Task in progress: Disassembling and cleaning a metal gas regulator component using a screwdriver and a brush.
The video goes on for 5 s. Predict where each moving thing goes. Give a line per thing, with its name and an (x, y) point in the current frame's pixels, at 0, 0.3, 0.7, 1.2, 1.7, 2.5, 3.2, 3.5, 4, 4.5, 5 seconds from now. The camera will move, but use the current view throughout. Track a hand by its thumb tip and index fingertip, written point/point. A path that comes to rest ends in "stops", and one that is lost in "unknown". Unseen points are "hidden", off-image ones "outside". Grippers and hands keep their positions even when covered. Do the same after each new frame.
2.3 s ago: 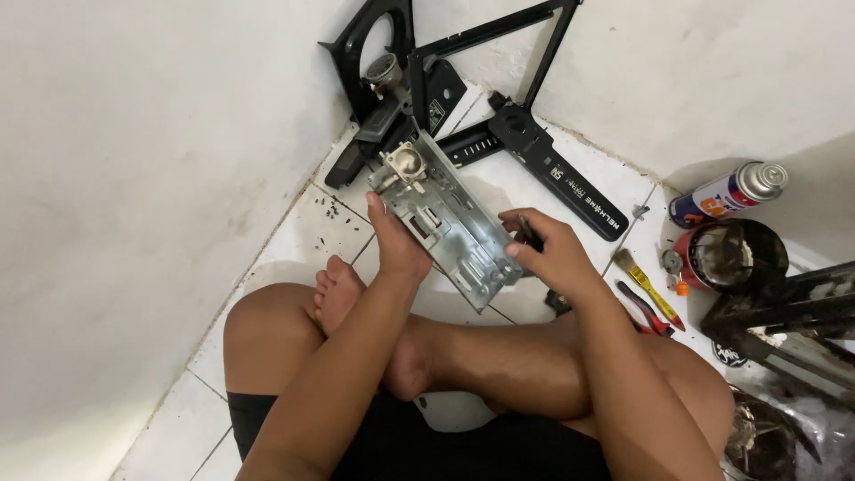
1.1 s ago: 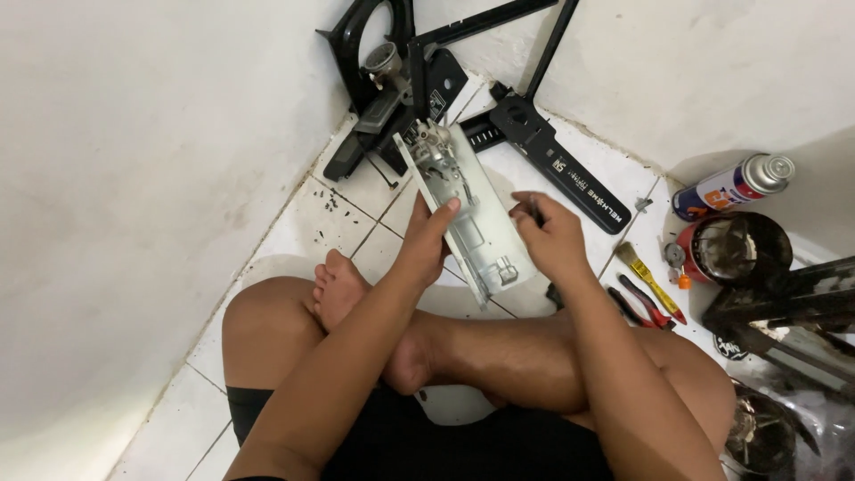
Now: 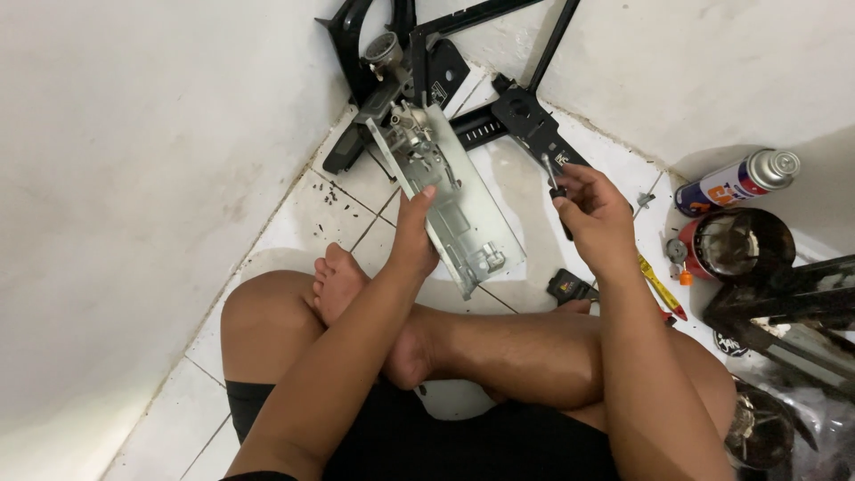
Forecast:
metal tray with gas regulator: (448, 198) (449, 195) (446, 195) (435, 195) (421, 184) stops
black-handled screwdriver: (558, 195) (550, 205) (564, 199) (559, 228) (580, 231) (487, 238) (490, 242) (491, 244) (497, 244) (492, 247) (511, 242)
left hand: (431, 188)/(419, 169) (420, 190)/(438, 177) (419, 189)/(440, 179) (399, 184)/(425, 172) (408, 200)/(412, 174) (412, 200)/(392, 168) stops
right hand: (556, 204)/(563, 169) (562, 194)/(560, 190) (585, 183)/(584, 193) (561, 246)/(553, 205) (587, 252)/(589, 226) (489, 244)/(494, 237) (495, 243)/(495, 234) (496, 243)/(497, 232) (501, 243)/(500, 233) (496, 245)/(495, 236) (517, 237)/(515, 226)

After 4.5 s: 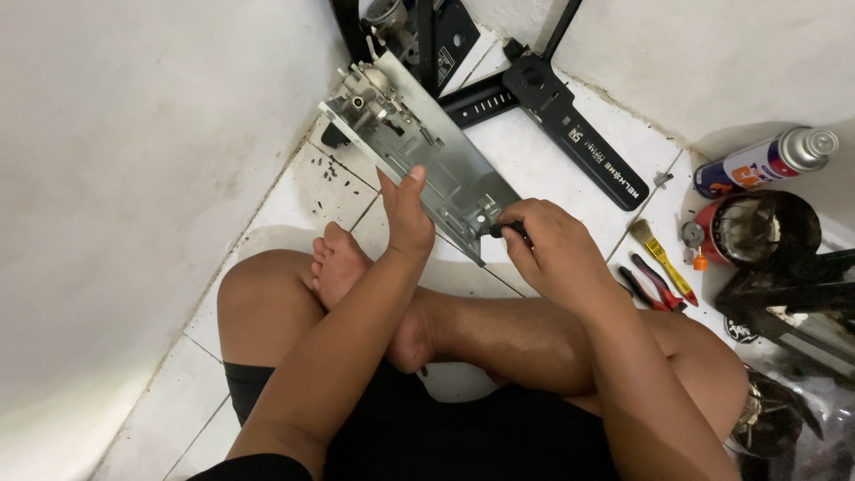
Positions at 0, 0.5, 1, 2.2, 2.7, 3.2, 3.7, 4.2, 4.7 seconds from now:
metal tray with gas regulator: (423, 158) (422, 158) (435, 168) (445, 175) stops
black-handled screwdriver: (501, 230) (520, 224) (582, 187) (565, 183) (560, 186) (563, 184) (556, 178) (562, 171) (566, 170)
left hand: (418, 177)/(392, 140) (420, 176)/(391, 142) (425, 177)/(408, 146) (423, 173)/(427, 146) stops
right hand: (505, 228)/(504, 218) (528, 220)/(526, 207) (621, 180)/(636, 163) (601, 191)/(615, 173) (596, 201)/(611, 182) (598, 201)/(616, 187) (594, 180)/(605, 162) (600, 169)/(611, 158) (606, 168)/(616, 156)

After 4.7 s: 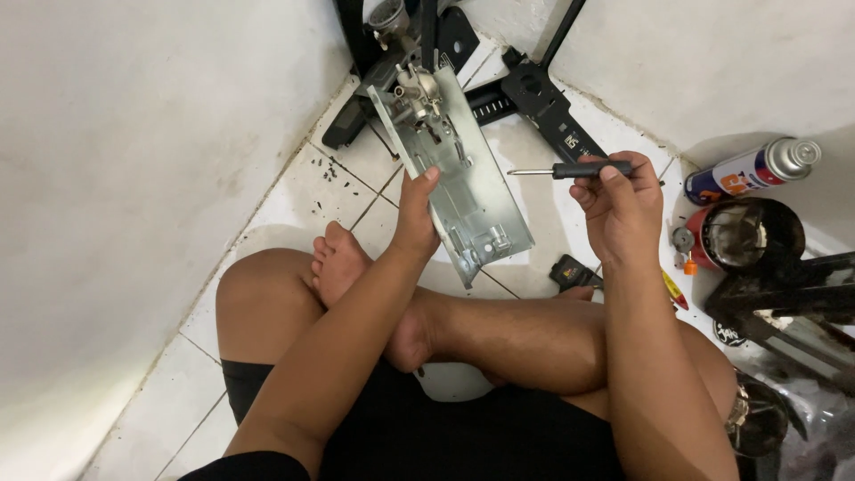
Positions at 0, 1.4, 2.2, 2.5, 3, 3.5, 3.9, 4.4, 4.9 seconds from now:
black-handled screwdriver: (569, 170) (579, 153) (569, 177) (596, 165) (572, 159) (561, 184) (562, 188) (572, 183) (583, 163)
left hand: (433, 175)/(429, 142) (436, 173)/(428, 139) (437, 175)/(436, 142) (436, 175)/(436, 144) (436, 175)/(434, 143) (431, 176)/(428, 143) (433, 175)/(428, 143) (432, 177)/(427, 144) (426, 173)/(444, 153)
right hand: (608, 169)/(617, 157) (615, 170)/(630, 158) (610, 170)/(615, 156) (637, 172)/(658, 160) (602, 175)/(619, 158) (577, 193)/(579, 183) (584, 190)/(584, 193) (595, 180)/(598, 185) (654, 150)/(629, 152)

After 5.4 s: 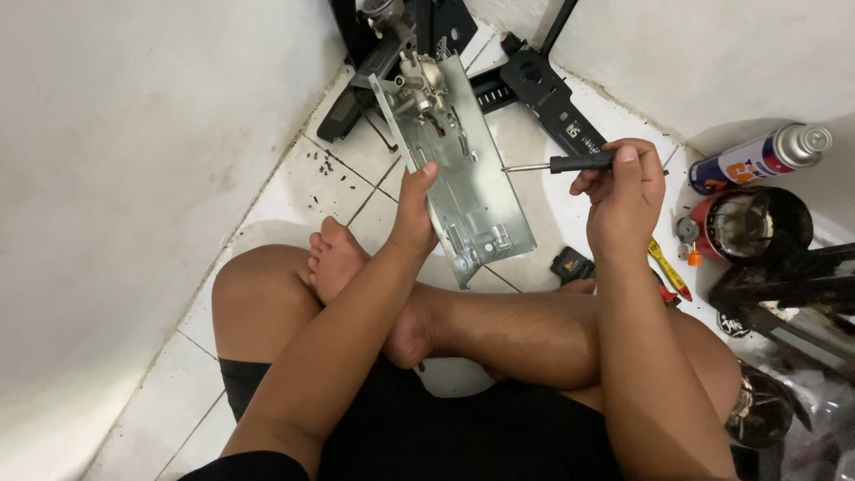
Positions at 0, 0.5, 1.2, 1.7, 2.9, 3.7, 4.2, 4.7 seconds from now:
metal tray with gas regulator: (452, 167) (453, 167) (448, 166) (448, 166) (443, 167) (436, 155) stops
black-handled screwdriver: (565, 164) (581, 155) (563, 167) (566, 172) (569, 186) (610, 137) (630, 171) (623, 199)
left hand: (433, 173)/(437, 141) (434, 173)/(436, 140) (424, 168)/(434, 141) (421, 166)/(437, 142) (419, 164)/(435, 143) (421, 166)/(418, 132) (398, 159)/(434, 144) (392, 156)/(427, 139)
right hand: (632, 148)/(612, 147) (652, 145)/(627, 143) (584, 181)/(584, 169) (589, 182)/(588, 178) (603, 173)/(596, 199) (647, 135)/(642, 131) (703, 158)/(703, 146) (702, 186)/(699, 168)

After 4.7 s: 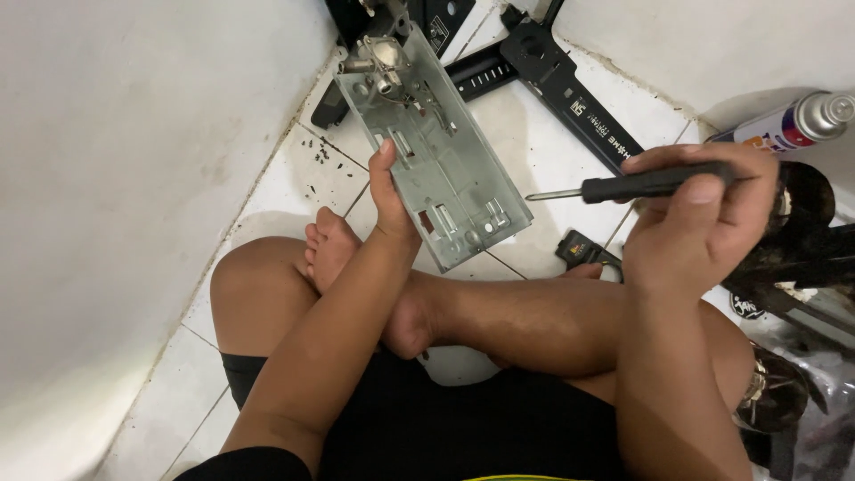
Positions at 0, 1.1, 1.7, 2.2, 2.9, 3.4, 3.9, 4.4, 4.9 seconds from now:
black-handled screwdriver: (620, 188) (501, 217) (505, 220) (503, 220) (505, 224) (504, 211) (502, 219) stops
left hand: (383, 148)/(420, 127) (383, 144)/(417, 126) (385, 144)/(419, 127) (388, 144)/(421, 128) (390, 146)/(422, 129) (388, 144)/(422, 127) (390, 145)/(424, 128) (395, 145)/(423, 127) (405, 148)/(425, 129)
right hand: (706, 173)/(703, 153) (498, 203)/(510, 195) (506, 203)/(515, 195) (509, 200)/(518, 194) (514, 200)/(520, 194) (511, 200)/(523, 187) (503, 206)/(516, 196) (489, 214)/(505, 206) (479, 220)/(498, 210)

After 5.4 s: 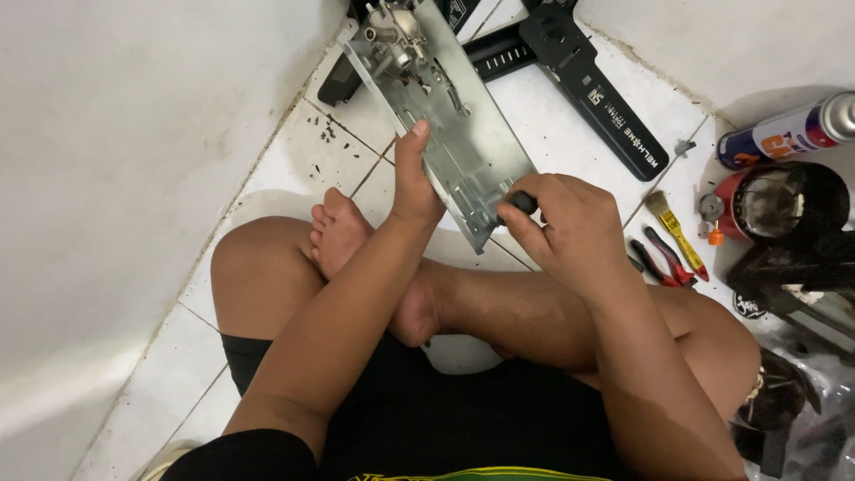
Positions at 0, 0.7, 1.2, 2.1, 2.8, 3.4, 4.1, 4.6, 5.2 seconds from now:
black-handled screwdriver: (516, 206) (595, 177) (678, 128) outside outside (769, 16) (720, 103) (751, 120) hidden
left hand: (421, 131)/(426, 102) (423, 130)/(434, 105) (420, 130)/(431, 104) (425, 124)/(454, 122) (424, 126)/(454, 124) (421, 124)/(455, 114) stops
right hand: (497, 204)/(514, 197) (660, 141)/(655, 130) (761, 103)/(732, 94) (834, 31)/outside (845, 33)/(842, 19) (804, 57)/(792, 50) (741, 146)/(760, 124) (765, 159)/(772, 138) (698, 234)/(698, 241)

